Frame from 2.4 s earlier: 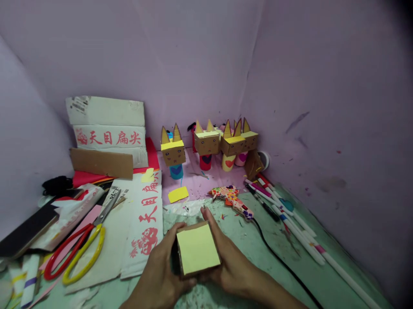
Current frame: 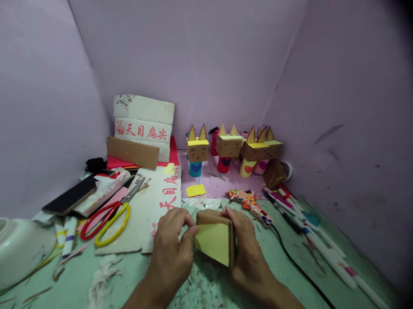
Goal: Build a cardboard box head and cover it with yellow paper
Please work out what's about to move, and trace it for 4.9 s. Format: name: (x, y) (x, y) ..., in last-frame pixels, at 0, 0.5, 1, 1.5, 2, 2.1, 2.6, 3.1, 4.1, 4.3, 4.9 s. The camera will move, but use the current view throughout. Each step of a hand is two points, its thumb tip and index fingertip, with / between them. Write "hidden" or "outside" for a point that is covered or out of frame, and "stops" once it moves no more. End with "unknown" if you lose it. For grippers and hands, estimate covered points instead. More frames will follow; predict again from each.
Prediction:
pale yellow paper square: (213, 242) (220, 240) (217, 242) (225, 235) (226, 225) (227, 222) (229, 222) (230, 222) (227, 220) (220, 222) (215, 229)
left hand: (190, 224)/(192, 233) (187, 237)/(194, 250) (181, 236)/(188, 252) (203, 219)/(193, 226) (209, 212)/(198, 212) (209, 211)/(198, 209) (212, 208)/(200, 209) (213, 208)/(202, 210) (209, 252)/(187, 206) (212, 252)/(192, 208) (217, 249)/(198, 213)
right hand: (218, 248)/(225, 211) (218, 246)/(228, 204) (214, 257)/(221, 208) (210, 262)/(222, 200) (219, 259)/(225, 200) (221, 260)/(225, 201) (238, 251)/(231, 201) (244, 241)/(230, 203) (242, 231)/(243, 196) (219, 246)/(220, 204) (271, 230)/(259, 197)

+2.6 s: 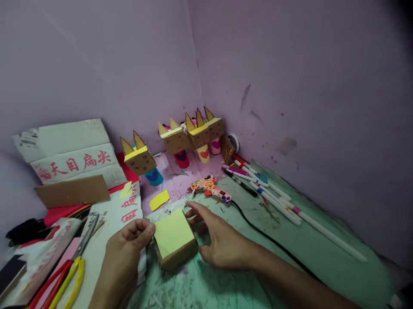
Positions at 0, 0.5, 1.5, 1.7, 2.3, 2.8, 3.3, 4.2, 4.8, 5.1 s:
small brown cardboard box: (176, 242) (176, 242) (176, 242) (176, 242) (176, 246) (169, 257) (172, 250) (179, 253) (176, 258) (179, 248)
pale yellow paper square: (174, 233) (174, 234) (170, 234) (169, 236) (175, 241) (169, 258) (171, 247) (182, 250) (179, 260) (181, 248)
left hand: (159, 225)/(151, 230) (160, 224)/(152, 230) (173, 269)/(147, 228) (179, 265)/(154, 227) (181, 260)/(157, 231) (180, 261)/(152, 231) (181, 263)/(155, 233) (177, 276)/(160, 234) (170, 273)/(164, 233) (174, 272)/(163, 226)
right hand: (198, 253)/(183, 204) (202, 239)/(185, 205) (190, 236)/(182, 198) (172, 264)/(169, 215) (200, 230)/(187, 197) (176, 246)/(185, 209) (179, 243)/(181, 217) (177, 231)/(173, 226) (157, 279)/(167, 215) (164, 246)/(175, 198)

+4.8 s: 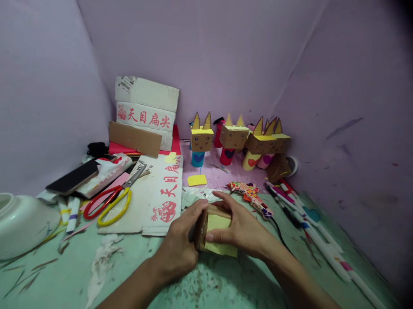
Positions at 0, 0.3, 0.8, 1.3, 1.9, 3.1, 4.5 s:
small brown cardboard box: (216, 231) (219, 225) (216, 218) (216, 219) (220, 221) (224, 217) (224, 217)
pale yellow paper square: (221, 233) (224, 226) (218, 215) (219, 217) (221, 217) (227, 211) (227, 211)
notched pale yellow paper scrap: (171, 158) (171, 158) (171, 158) (171, 158) (171, 158) (171, 159) (214, 214)
left hand: (206, 240)/(212, 205) (208, 240)/(210, 200) (216, 245)/(204, 198) (216, 243)/(202, 198) (184, 212)/(178, 185) (174, 154)/(169, 151) (210, 217)/(196, 220)
right hand: (204, 237)/(210, 193) (215, 215)/(224, 183) (217, 212)/(232, 181) (214, 234)/(214, 201) (221, 212)/(219, 202) (237, 197)/(236, 188) (237, 205)/(229, 202)

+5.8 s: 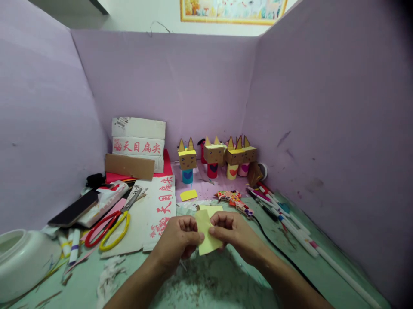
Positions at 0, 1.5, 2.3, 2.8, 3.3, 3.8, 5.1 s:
notched pale yellow paper scrap: (207, 233) (209, 229) (209, 229) (210, 224) (216, 215) (222, 207) (221, 213)
scissors with red and yellow handles: (118, 216) (118, 216) (118, 216) (118, 216) (121, 215) (126, 200) (193, 243)
left hand: (207, 234)/(198, 236) (211, 234)/(211, 239) (208, 233)/(204, 245) (207, 229)/(203, 240) (113, 231)/(118, 222) (137, 201)/(129, 198) (183, 259)/(192, 221)
right hand: (208, 232)/(211, 231) (204, 222)/(209, 224) (206, 217)/(211, 229) (206, 224)/(209, 228) (213, 213)/(214, 220) (220, 204)/(220, 210) (219, 216)/(217, 224)

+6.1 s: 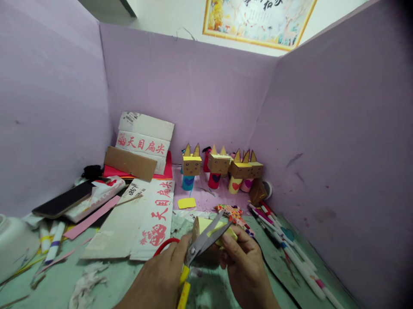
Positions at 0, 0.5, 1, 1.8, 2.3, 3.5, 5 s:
notched pale yellow paper scrap: (224, 233) (224, 231) (224, 233) (215, 235) (199, 254) (182, 259) (190, 226)
scissors with red and yellow handles: hidden hidden (184, 261) (110, 209) (109, 214) stops
right hand: (223, 235)/(217, 241) (224, 234)/(218, 240) (223, 232)/(217, 235) (213, 233)/(210, 236) (198, 250)/(195, 258) (205, 248)/(193, 262) (208, 263)/(210, 207)

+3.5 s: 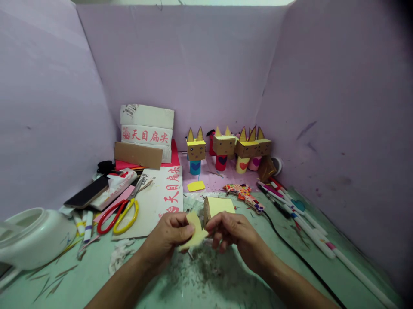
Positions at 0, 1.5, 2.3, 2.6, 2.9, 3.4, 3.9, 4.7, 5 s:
small brown cardboard box: (219, 212) (220, 216) (219, 222) (211, 221) (211, 221) (211, 221) (211, 221) (215, 226) (215, 226)
pale yellow paper square: (221, 207) (220, 212) (219, 221) (212, 218) (212, 218) (212, 218) (212, 218) (215, 223) (216, 223)
notched pale yellow paper scrap: (194, 232) (200, 205) (205, 208) (206, 205) (201, 204) (190, 202) (202, 210) (199, 207) (203, 212)
left hand: (202, 227)/(199, 237) (206, 200)/(196, 208) (209, 201)/(200, 210) (208, 199)/(200, 209) (202, 197)/(194, 205) (194, 197)/(187, 202) (208, 203)/(200, 213) (206, 198)/(195, 212) (209, 203)/(197, 218)
right hand: (214, 221)/(206, 234) (220, 235)/(218, 187) (219, 235)/(215, 197) (226, 236)/(220, 194) (223, 226)/(221, 207) (204, 231)/(210, 190) (220, 231)/(218, 200) (218, 222)/(213, 213) (218, 222)/(213, 215)

